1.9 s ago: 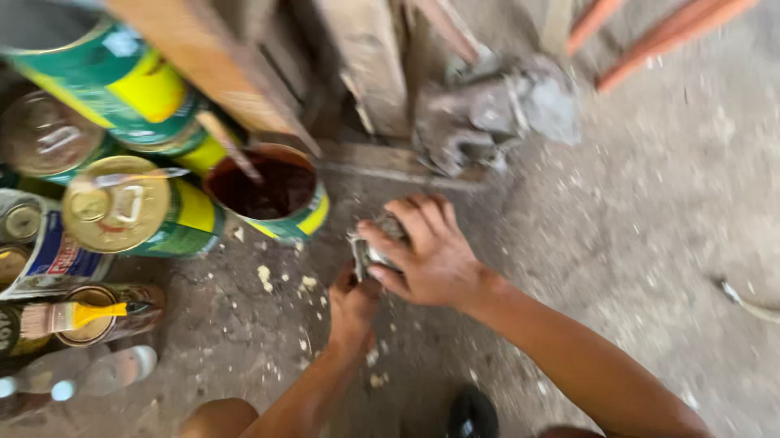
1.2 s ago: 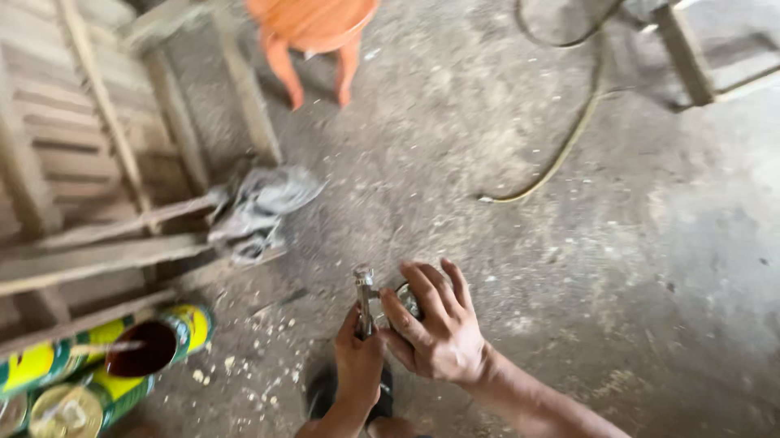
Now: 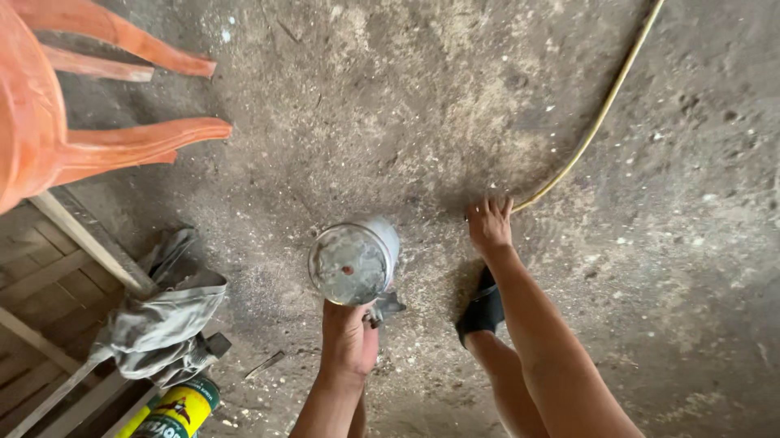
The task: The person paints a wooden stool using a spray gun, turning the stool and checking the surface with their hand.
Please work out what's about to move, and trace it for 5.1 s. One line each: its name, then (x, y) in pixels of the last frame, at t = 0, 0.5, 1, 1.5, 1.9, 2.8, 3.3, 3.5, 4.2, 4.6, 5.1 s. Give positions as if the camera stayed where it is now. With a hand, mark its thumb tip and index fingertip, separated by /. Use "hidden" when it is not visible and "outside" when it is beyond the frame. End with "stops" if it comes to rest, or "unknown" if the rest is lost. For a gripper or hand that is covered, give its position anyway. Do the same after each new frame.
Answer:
metal spray gun with paint cup: (358, 270) (319, 413) hidden hidden hidden hidden hidden hidden hidden hidden hidden
yellow air hose: (600, 119) (602, 237) outside outside outside outside outside outside outside outside hidden
left hand: (375, 288)/(361, 254) outside/(336, 393) unknown
right hand: (470, 217)/(471, 203) outside unknown

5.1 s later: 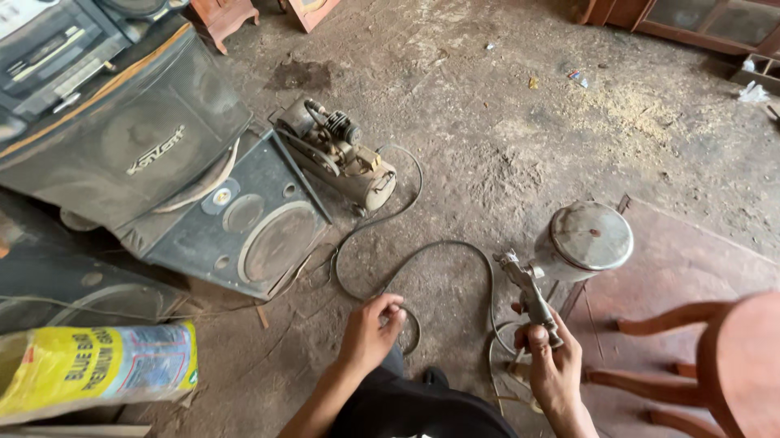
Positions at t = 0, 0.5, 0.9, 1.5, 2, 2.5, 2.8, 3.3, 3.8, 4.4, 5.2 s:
metal spray gun with paint cup: (555, 268) (513, 151) (488, 133) (510, 173) (526, 270) outside outside outside outside outside outside
yellow air hose: (502, 392) (457, 200) (443, 147) (459, 175) (434, 278) (469, 352) (548, 413) outside outside outside outside
left hand: (402, 312)/(399, 299) (393, 166)/(386, 153) (376, 164)/(371, 164) (382, 159)/(376, 152) (460, 270)/(471, 272) (493, 436)/(509, 437) outside outside outside outside outside
right hand: (533, 326)/(523, 304) (481, 170)/(486, 178) (458, 134)/(462, 156) (471, 169)/(476, 191) (488, 283)/(513, 290) outside/(568, 425) outside outside outside unknown

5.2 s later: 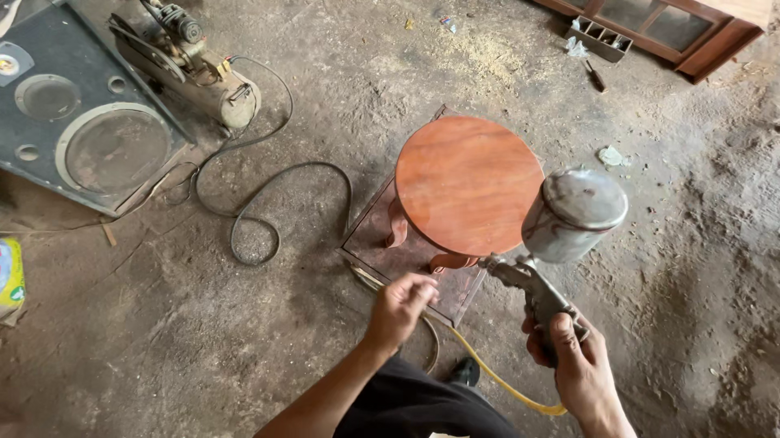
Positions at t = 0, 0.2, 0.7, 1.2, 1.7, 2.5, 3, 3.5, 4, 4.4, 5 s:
metal spray gun with paint cup: (546, 255) (592, 267) (639, 290) (625, 185) (582, 148) (587, 136) (577, 240) (646, 293) (694, 350) (696, 403) outside
yellow air hose: (490, 372) (501, 365) (518, 363) (519, 328) (495, 316) (495, 318) (529, 355) (509, 337) (606, 392) (508, 425) outside
left hand: (428, 286)/(435, 288) (396, 263)/(402, 262) (408, 242)/(414, 241) (450, 271)/(452, 268) (409, 271)/(410, 269) (408, 277)/(409, 274) (518, 321)/(518, 299) (686, 420)/(689, 401) (656, 429)/(632, 403) (623, 437)/(633, 414) outside
right hand: (563, 310)/(532, 310) (605, 320)/(578, 310) (666, 347)/(621, 324) (677, 245)/(611, 239) (616, 198)/(568, 186) (587, 161)/(567, 194) (560, 310)/(558, 292) (652, 362)/(616, 334) (720, 423)/(653, 373) outside/(636, 408) outside

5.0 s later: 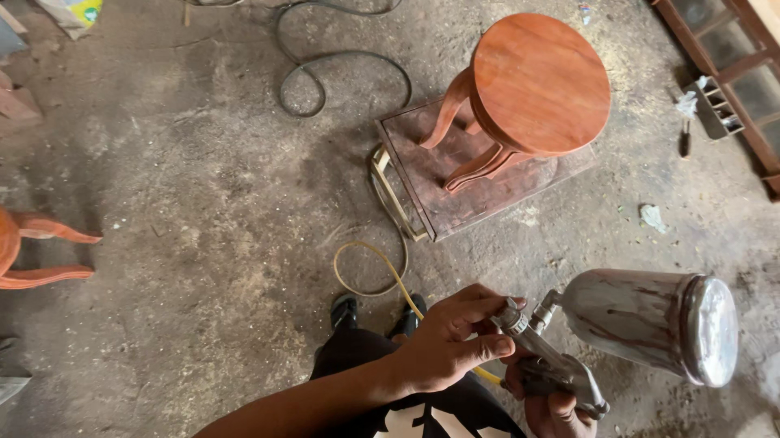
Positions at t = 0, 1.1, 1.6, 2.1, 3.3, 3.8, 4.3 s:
metal spray gun with paint cup: (585, 331) (633, 316) (645, 310) (601, 273) (575, 273) (644, 261) (593, 236)
yellow air hose: (397, 277) (393, 295) (390, 290) (411, 273) (519, 275) (574, 311) (542, 251)
round wooden stool with curved legs: (530, 97) (530, 97) (530, 97) (530, 97) (530, 97) (530, 97) (542, 66)
left hand: (509, 343)/(524, 307) (555, 335)/(571, 336) (532, 320)/(536, 318) (519, 332)/(515, 328) (651, 352)/(660, 345) (527, 201)/(549, 159) (516, 132)/(542, 82)
right hand: (574, 403)/(527, 346) (649, 386)/(562, 351) (660, 383)/(594, 332) (556, 344)/(550, 329) (577, 346)/(574, 320) (621, 304)/(606, 289) (573, 265)/(567, 256)

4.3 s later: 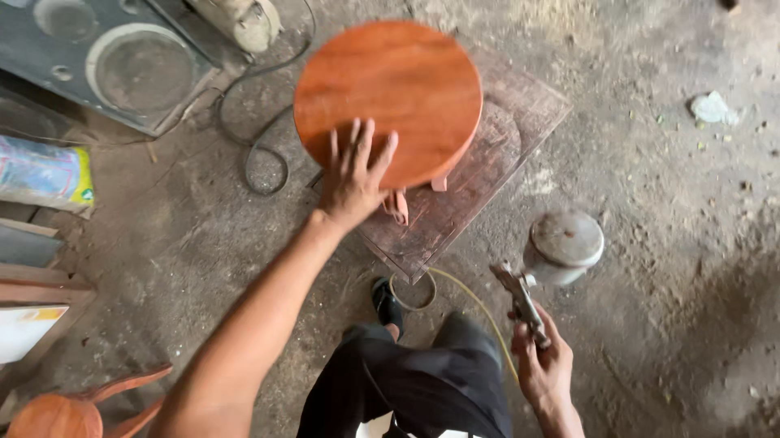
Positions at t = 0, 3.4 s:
metal spray gun with paint cup: (542, 270) (448, 172)
yellow air hose: (485, 310) (431, 247)
round wooden stool with curved legs: (389, 109) (388, 44)
left hand: (402, 187)/(393, 131) outside/(386, 15)
right hand: (523, 321)/(522, 303) (439, 204)/(451, 200)

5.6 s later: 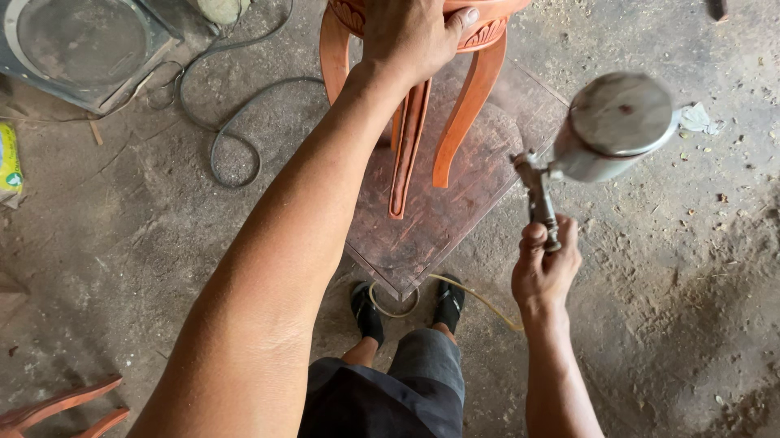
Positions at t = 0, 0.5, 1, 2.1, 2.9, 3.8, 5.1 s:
metal spray gun with paint cup: (573, 161) (502, 225) (503, 227) (566, 302) (569, 261) (500, 219) (509, 173)
yellow air hose: (475, 296) (453, 288) (452, 287) (472, 356) (504, 342) (457, 292) (466, 305)
round wooden stool with curved legs: hidden hidden (426, 49) (391, 138) (418, 108) (433, 71) (429, 78)
right hand: (539, 230)/(540, 228) (486, 270)/(496, 276) (484, 271)/(491, 278) (522, 351)/(541, 333) (551, 320)/(550, 297) (486, 262)/(497, 265) (487, 225)/(494, 229)

